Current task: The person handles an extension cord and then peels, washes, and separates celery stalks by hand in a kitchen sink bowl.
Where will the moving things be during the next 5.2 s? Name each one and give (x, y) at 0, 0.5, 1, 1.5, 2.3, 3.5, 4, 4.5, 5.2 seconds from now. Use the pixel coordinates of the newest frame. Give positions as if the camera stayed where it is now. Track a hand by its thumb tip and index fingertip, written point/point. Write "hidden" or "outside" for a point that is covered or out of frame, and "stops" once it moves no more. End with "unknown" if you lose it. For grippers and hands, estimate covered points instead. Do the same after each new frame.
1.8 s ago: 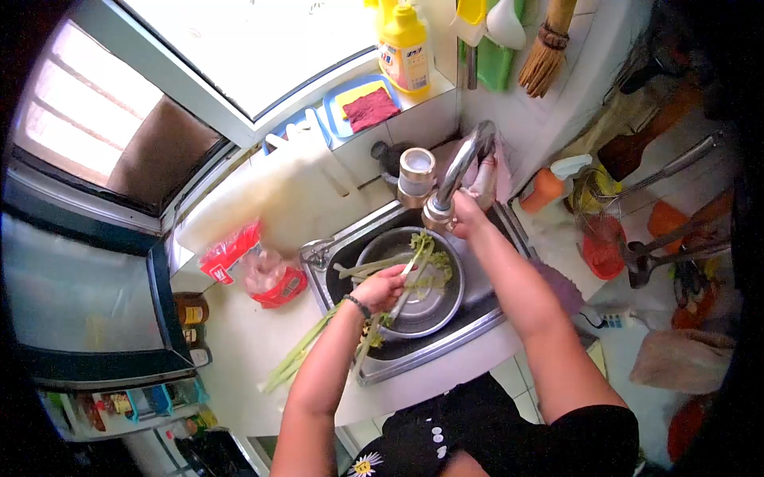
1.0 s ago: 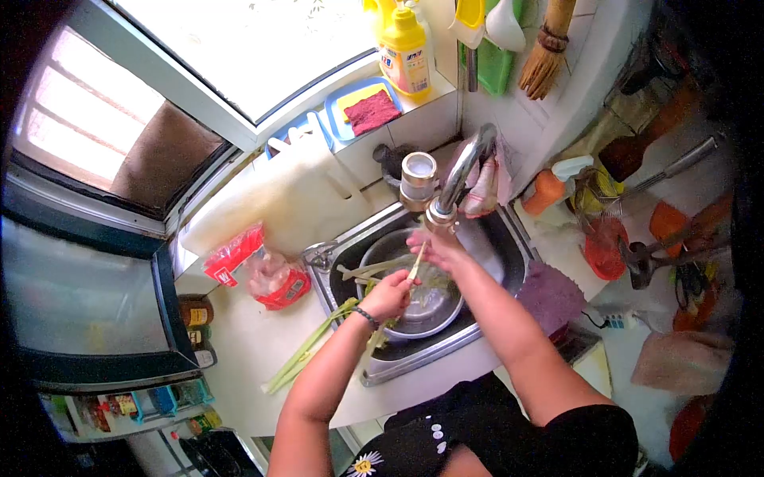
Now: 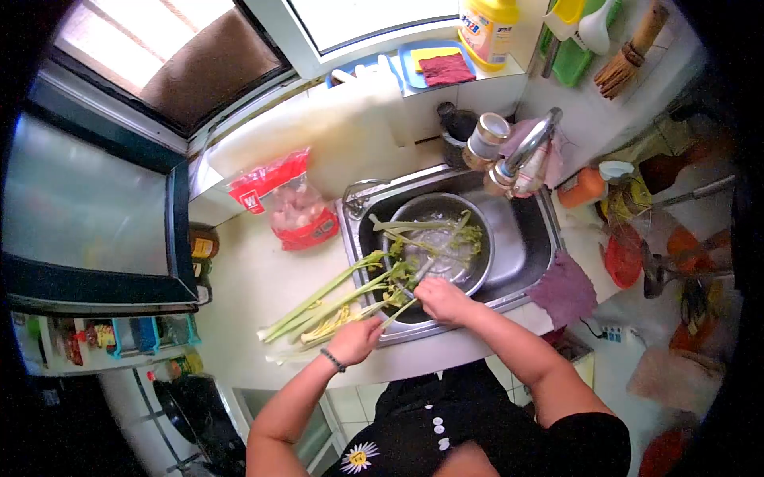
single celery stalk: (388, 321) (361, 320) (344, 308) (334, 322) stops
bunch of celery stalks: hidden hidden hidden (434, 236) (419, 269) (396, 261) (405, 239) (387, 268) (369, 288)
left hand: (382, 331)/(380, 328) (366, 328)/(362, 327) (366, 314)/(361, 295) (415, 244)/(414, 238) (424, 277)/(425, 277) (402, 286)/(405, 290) (418, 265)/(420, 252) (390, 295)/(394, 283) (381, 310)/(384, 316)
right hand: (424, 304)/(422, 298) (427, 275)/(426, 277) (422, 254)/(423, 250) (464, 237)/(459, 232) (433, 261)/(426, 265) (434, 256)/(433, 254) (440, 267)/(446, 266) (453, 241)/(454, 240) (446, 228)/(450, 228)

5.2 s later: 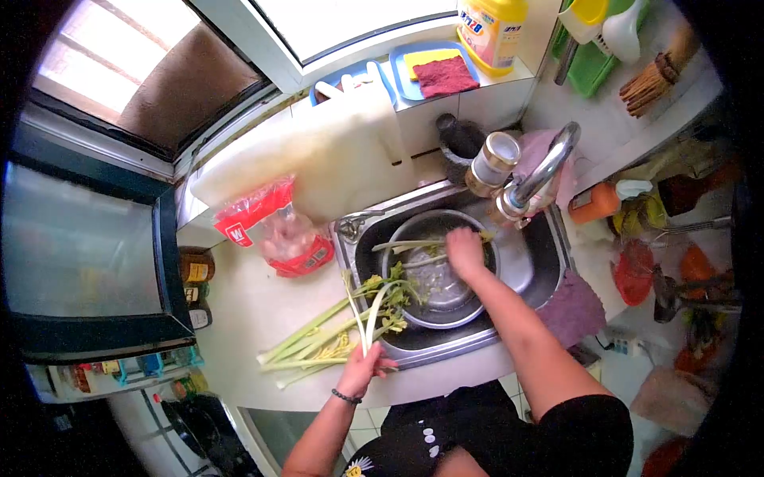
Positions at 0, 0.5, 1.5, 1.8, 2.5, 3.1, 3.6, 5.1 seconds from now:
bunch of celery stalks: (366, 320) (388, 282) (434, 267) (405, 302) (370, 277) (403, 286) (389, 287) (422, 308)
leafy celery stalk: (418, 244) (458, 270) hidden hidden hidden hidden hidden hidden
left hand: (379, 344)/(383, 348) (402, 312)/(398, 297) (443, 298)/(440, 295) (419, 336)/(413, 339) (396, 305)/(394, 299) (417, 321)/(413, 309) (403, 313)/(404, 315) (423, 343)/(428, 338)
right hand: (449, 247)/(453, 247) (431, 278)/(438, 275) (438, 280)/(430, 286) (458, 235)/(458, 237) (438, 272)/(429, 270) (460, 261)/(463, 255) (464, 272)/(463, 268) (452, 248)/(442, 248)

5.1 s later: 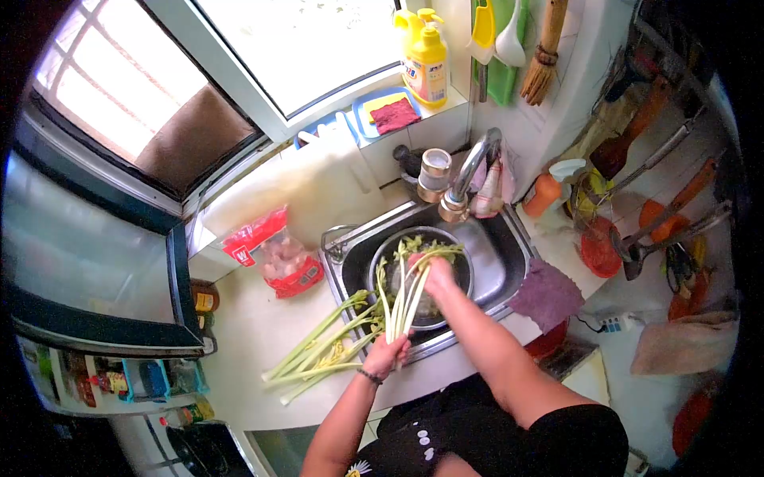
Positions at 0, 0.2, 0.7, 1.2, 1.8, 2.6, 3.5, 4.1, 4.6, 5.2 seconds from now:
stainless steel bowl: (421, 278) (421, 278) (421, 278) (421, 278) (427, 275) (429, 255) (410, 257) (416, 253) (424, 278) (426, 276)
bunch of celery stalks: (400, 304) (389, 308) (383, 292) (386, 318) (367, 300) (365, 302) (341, 313) (341, 311) (361, 302) (414, 301)
left hand: (405, 334)/(409, 331) (391, 340)/(397, 339) (394, 319)/(395, 324) (397, 345)/(397, 351) (375, 338)/(367, 327) (370, 338)/(362, 333) (354, 347)/(348, 335) (354, 347)/(347, 335) (374, 340)/(368, 330) (426, 323)/(420, 317)
right hand: (422, 255)/(413, 256) (435, 242)/(429, 244) (426, 267)/(426, 270) (436, 247)/(436, 247) (463, 252)/(471, 242) (463, 239)/(460, 226) (447, 256)/(426, 242) (457, 250)/(441, 227) (458, 259)/(467, 251) (434, 298)/(437, 305)

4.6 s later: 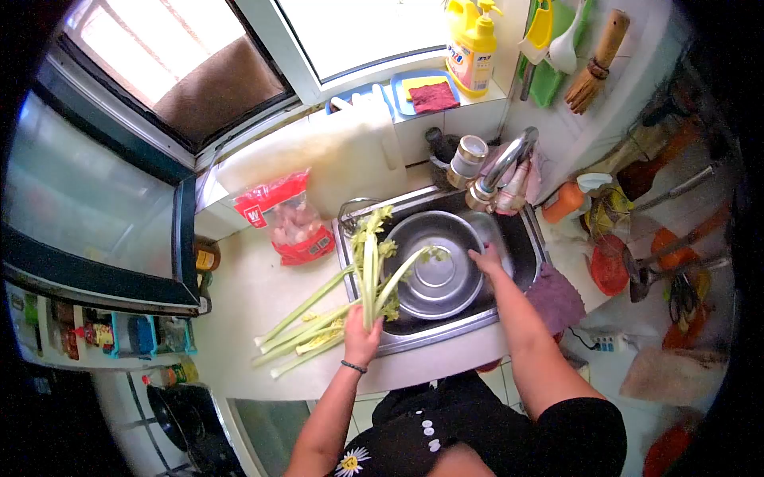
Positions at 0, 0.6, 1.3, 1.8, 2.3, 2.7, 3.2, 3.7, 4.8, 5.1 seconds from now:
bunch of celery stalks: (372, 279) (423, 287) (356, 280) (353, 274) (346, 287) (360, 292) (360, 297) (369, 295) stops
left hand: (380, 321)/(375, 309) (432, 310)/(426, 304) (348, 315)/(343, 305) (346, 307)/(343, 297) (347, 321)/(347, 309) (355, 330)/(360, 318) (362, 332)/(364, 326) (364, 333)/(371, 324) stops
right hand: (471, 251)/(480, 244) (444, 287)/(445, 294) (379, 280)/(377, 277) (380, 294)/(380, 296) (413, 279)/(413, 276) (437, 255)/(439, 259) (466, 251)/(469, 247) (450, 245)/(449, 241) (447, 248)/(440, 251) (450, 257)/(447, 258)

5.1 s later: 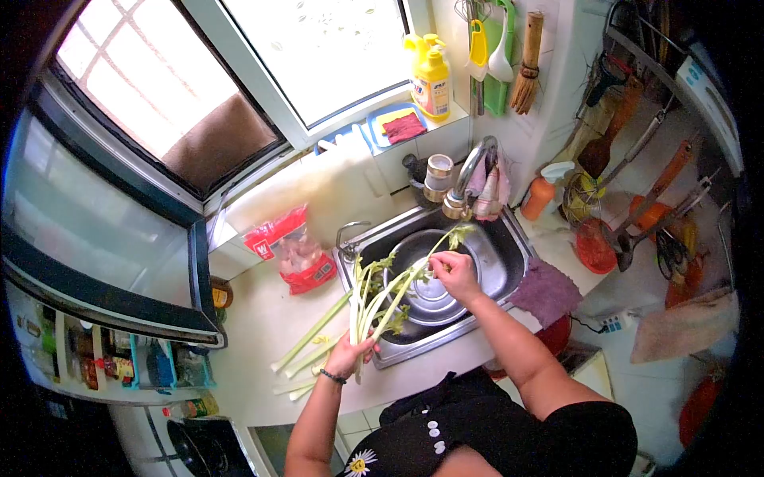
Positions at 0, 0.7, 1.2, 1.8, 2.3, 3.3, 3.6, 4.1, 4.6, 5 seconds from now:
bunch of celery stalks: (369, 308) (357, 320) (349, 318) (363, 322) (370, 313) (382, 311) (379, 313) (365, 315) stops
left hand: (373, 341)/(372, 332) (359, 352)/(358, 346) (349, 348)/(348, 342) (359, 355)/(360, 347) (366, 354)/(368, 341) (356, 345)/(357, 333) (351, 349)/(353, 335) (359, 350)/(359, 348) stops
right hand: (434, 260)/(432, 262) (448, 261)/(441, 261) (439, 280)/(439, 279) (468, 246)/(464, 249) (392, 282)/(379, 268) (421, 258)/(409, 249) (422, 252)/(421, 247) (407, 272)/(403, 268) (418, 299)/(408, 292) (408, 309)/(409, 306)

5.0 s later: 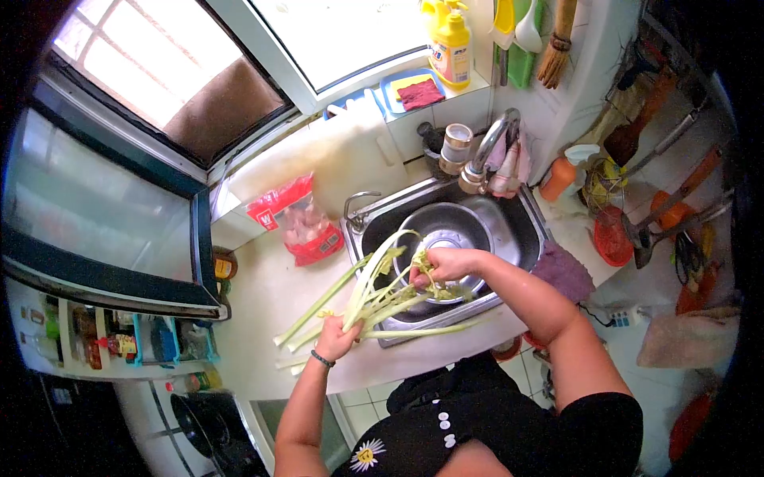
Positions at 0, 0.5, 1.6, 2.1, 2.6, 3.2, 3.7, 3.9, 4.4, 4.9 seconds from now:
bunch of celery stalks: (366, 290) (353, 285) (345, 291) (338, 288) (343, 293) (373, 281) (322, 292) (335, 293) (349, 300) (346, 301)
left hand: (362, 323)/(361, 329) (357, 309)/(361, 324) (352, 314)/(354, 327) (346, 316)/(346, 330) (345, 323)/(346, 333) (362, 313)/(354, 316) (332, 324)/(327, 321) (344, 332)/(339, 323) (345, 335)/(341, 325) (335, 330)/(332, 324)
right hand: (417, 288)/(418, 285) (413, 280)/(409, 285) (461, 234)/(462, 238) (437, 300)/(430, 304) (428, 294)/(420, 305) (434, 266)/(435, 266) (440, 264)/(439, 263) (406, 306)/(400, 293) (402, 286)/(400, 283) (397, 281)/(396, 277)

